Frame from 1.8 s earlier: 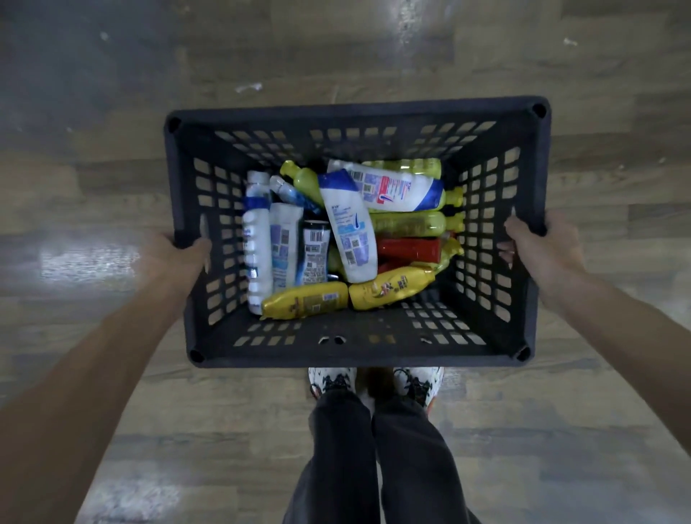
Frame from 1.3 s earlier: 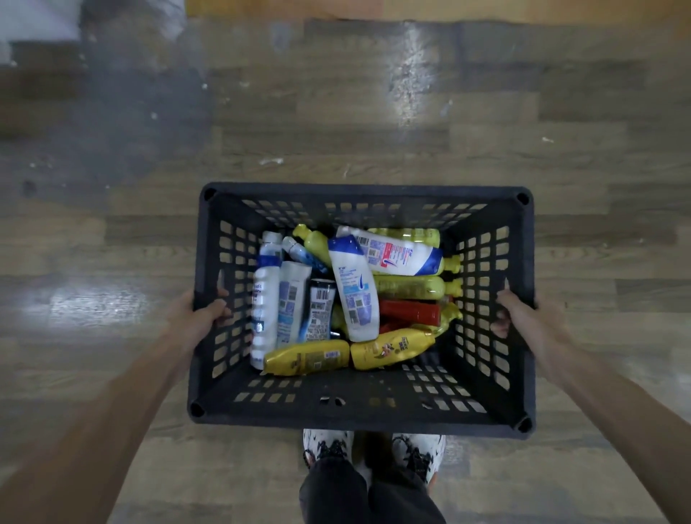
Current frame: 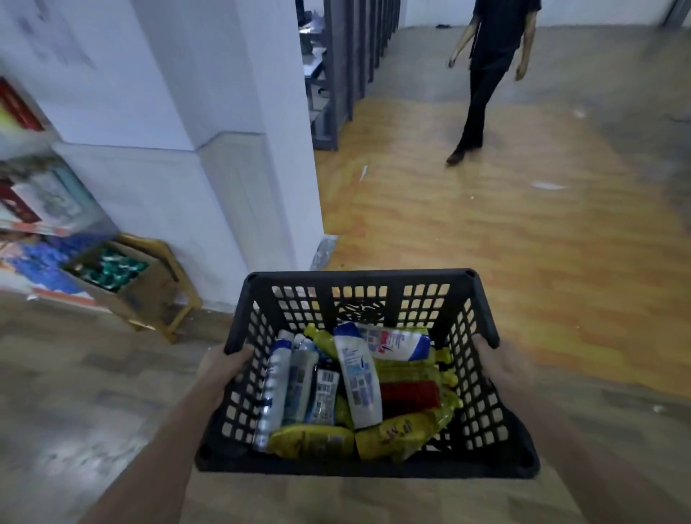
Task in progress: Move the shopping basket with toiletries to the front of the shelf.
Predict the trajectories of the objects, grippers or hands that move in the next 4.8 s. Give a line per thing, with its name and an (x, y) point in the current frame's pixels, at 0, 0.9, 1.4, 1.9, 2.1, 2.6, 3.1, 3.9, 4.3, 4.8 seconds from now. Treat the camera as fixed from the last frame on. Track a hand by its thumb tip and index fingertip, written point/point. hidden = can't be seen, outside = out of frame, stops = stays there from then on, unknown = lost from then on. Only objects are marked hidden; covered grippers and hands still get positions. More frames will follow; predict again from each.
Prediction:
black plastic shopping basket: (365, 376) (329, 300) (286, 357) (202, 371) (164, 353) (54, 333) outside outside outside outside
left hand: (254, 348)/(249, 358) (228, 342)/(221, 349) (174, 465)/(186, 486) (58, 493)/(78, 514) (20, 465)/(39, 480) outside outside outside outside outside
right hand: (478, 335)/(478, 360) (390, 232)/(400, 245) (310, 258)/(324, 266) (227, 267)/(245, 276) (194, 260)/(212, 271) (96, 249)/(116, 259) outside/(20, 256) outside outside outside

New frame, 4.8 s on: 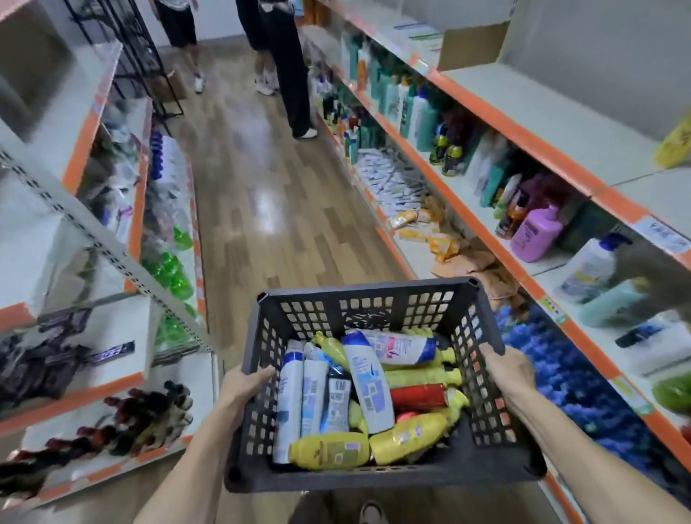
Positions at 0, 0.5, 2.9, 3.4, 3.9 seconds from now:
black plastic shopping basket: (380, 387) (392, 336) (494, 496) (483, 488) (504, 487)
left hand: (275, 371)/(268, 378) (341, 272)/(334, 272) unknown
right hand: (484, 345)/(485, 364) (495, 377)/(485, 389) outside outside outside

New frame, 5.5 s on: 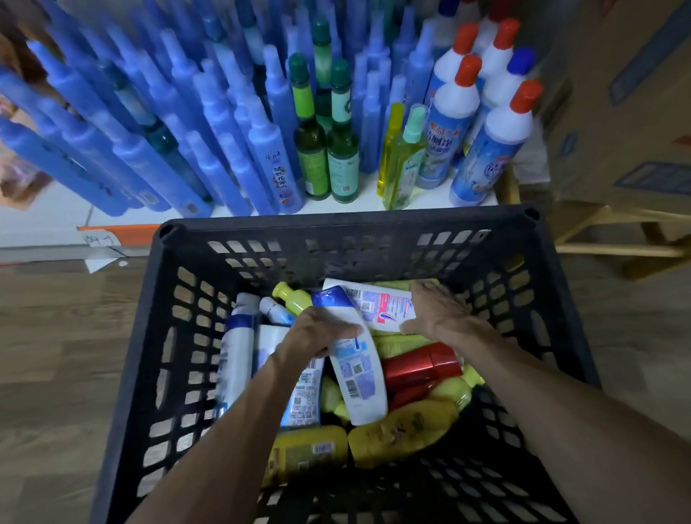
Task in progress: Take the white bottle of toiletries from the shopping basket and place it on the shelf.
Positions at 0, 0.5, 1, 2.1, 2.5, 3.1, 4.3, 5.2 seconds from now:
white shampoo bottle with blue label: (352, 354) (328, 356) hidden hidden hidden hidden hidden hidden
white shampoo bottle with pink label: (380, 306) (409, 348) hidden hidden hidden hidden hidden hidden
left hand: (361, 332)/(341, 335) (343, 368)/(317, 331) unknown
right hand: (401, 329)/(412, 292) (428, 357)/(446, 324) unknown

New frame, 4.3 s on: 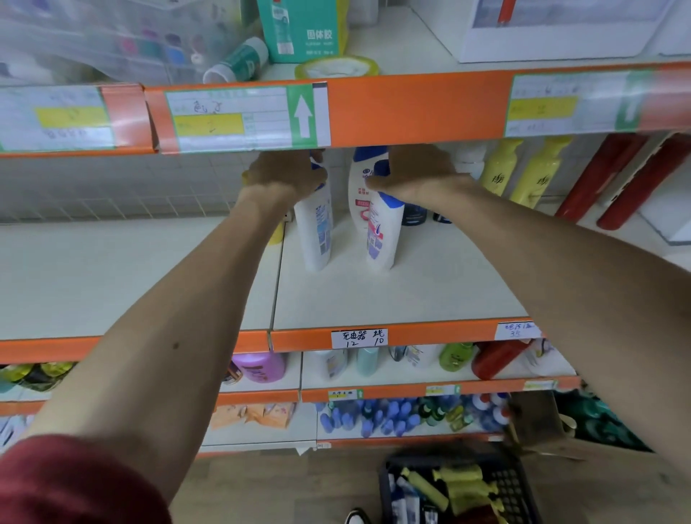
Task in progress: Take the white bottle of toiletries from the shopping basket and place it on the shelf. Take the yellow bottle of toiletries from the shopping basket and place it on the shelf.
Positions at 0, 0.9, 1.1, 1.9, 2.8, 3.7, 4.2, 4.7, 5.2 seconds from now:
white shampoo bottle with blue label: (314, 219) (309, 217) (309, 213) (312, 209) (317, 211) (305, 209) stops
white shampoo bottle with pink label: (383, 219) (376, 213) (377, 211) (372, 207) (366, 209) stops
left hand: (321, 168)/(319, 163) (324, 193)/(312, 175) (308, 196)/(310, 171) (319, 183)/(315, 160) (344, 194)/(332, 166) (557, 481)/(527, 427) outside/(452, 501) (442, 495)/(440, 477) (438, 481)/(435, 467)
right hand: (368, 177)/(392, 175) (369, 191)/(390, 162) (382, 199)/(382, 167) (375, 190)/(376, 160) (429, 215)/(441, 185) (623, 474)/(610, 425) (504, 515)/(500, 494) (493, 502)/(489, 493) (493, 499)/(484, 478)

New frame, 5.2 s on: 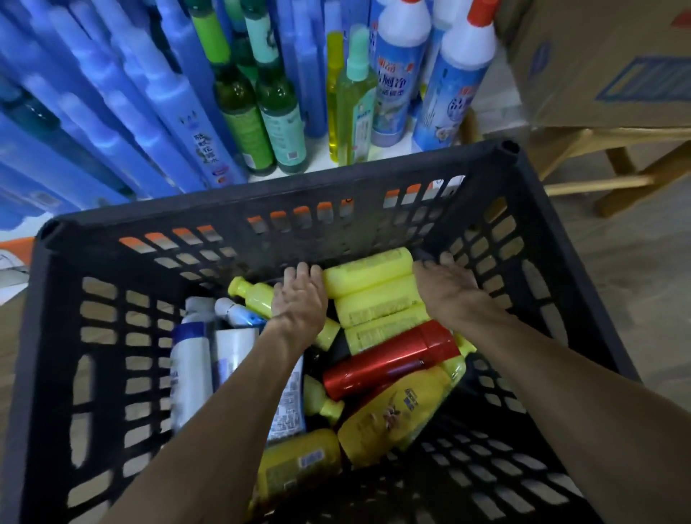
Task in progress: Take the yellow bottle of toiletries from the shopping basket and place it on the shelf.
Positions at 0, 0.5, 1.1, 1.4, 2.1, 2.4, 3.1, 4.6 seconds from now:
slim yellow bottle: (363, 272) (288, 303) hidden hidden hidden hidden hidden hidden
slim yellow bottle: (382, 299) (403, 301) hidden hidden hidden hidden hidden hidden
left hand: (319, 292)/(313, 268) (265, 275)/(251, 277) unknown
right hand: (443, 303)/(423, 269) (456, 299)/(439, 265) unknown

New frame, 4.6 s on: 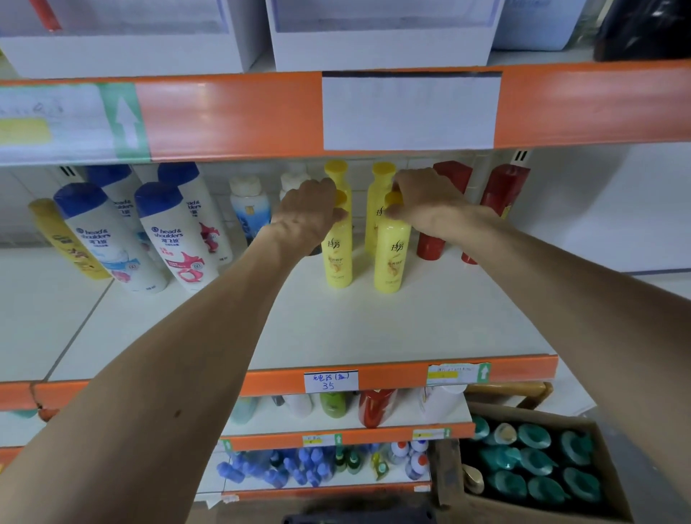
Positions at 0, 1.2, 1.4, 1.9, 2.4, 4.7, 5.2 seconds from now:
left hand: (344, 209)/(326, 197) (347, 208)/(329, 197) (348, 207)/(331, 195) (356, 216)/(321, 179) (335, 331)/(327, 291) outside/(330, 522) outside
right hand: (387, 211)/(399, 199) (382, 217)/(400, 190) (385, 217)/(398, 187) (380, 219)/(407, 180) (428, 321)/(434, 291) outside outside

